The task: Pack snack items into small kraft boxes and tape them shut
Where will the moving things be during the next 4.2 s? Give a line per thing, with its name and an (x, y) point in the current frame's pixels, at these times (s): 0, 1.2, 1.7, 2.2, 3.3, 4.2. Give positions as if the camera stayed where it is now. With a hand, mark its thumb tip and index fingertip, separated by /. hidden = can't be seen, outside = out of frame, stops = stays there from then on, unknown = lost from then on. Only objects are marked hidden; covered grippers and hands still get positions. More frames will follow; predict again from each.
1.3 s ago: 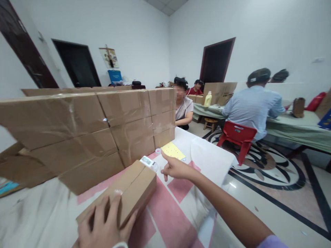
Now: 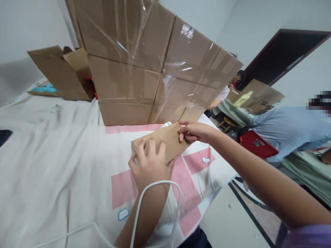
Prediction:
small taped kraft box: (160, 145) (164, 143) (159, 140) (166, 140) (166, 142) (166, 139)
left hand: (169, 157)/(163, 141) (168, 155)/(163, 141) (166, 152)/(161, 142) (166, 155)/(161, 143) (161, 166)/(162, 149) unknown
right hand: (179, 133)/(175, 126) (178, 135)/(181, 133) (168, 126)/(167, 130) (184, 135)/(175, 133) (187, 136)/(173, 130) (185, 137)/(174, 128)

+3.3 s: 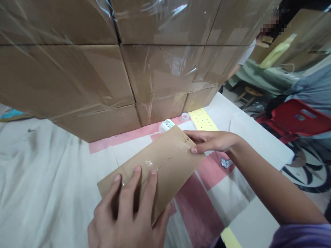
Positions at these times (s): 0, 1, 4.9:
small taped kraft box: (154, 172) (153, 168) (163, 180)
small blue-bordered label: (225, 163) hidden outside
small blue-bordered label with backing: (229, 163) hidden outside
right hand: (191, 153)/(169, 139) (188, 150)/(172, 131) outside

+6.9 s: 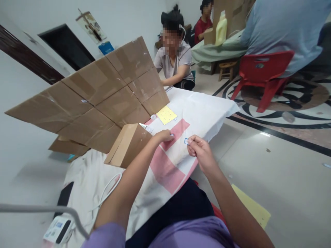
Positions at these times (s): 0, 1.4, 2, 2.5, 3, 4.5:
small taped kraft box: (128, 145) (133, 159) (132, 160) (129, 159) (130, 159) (130, 165)
small blue-bordered label: (187, 141) (159, 161) (147, 151) (145, 148) (147, 149) (147, 157)
small blue-bordered label with backing: (172, 135) (175, 141) stops
left hand: (175, 137)/(171, 136) (124, 175)/(125, 157) (123, 173)/(125, 156) (124, 170)/(125, 154) (125, 171)/(126, 155) (123, 179)/(125, 162)
right hand: (187, 139)/(190, 145) (158, 161)/(160, 163) (153, 154)/(148, 150) (152, 159)/(144, 149) (154, 164)/(147, 150) (158, 167)/(148, 158)

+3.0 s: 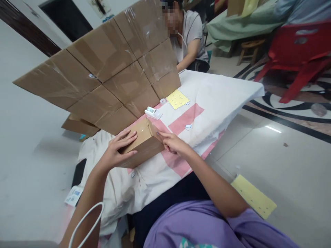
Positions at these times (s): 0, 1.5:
small blue-bordered label: (158, 133) (158, 140)
left hand: (136, 152)/(137, 136) (134, 160)/(137, 143)
right hand: (165, 148)/(158, 134) (171, 151)/(160, 142)

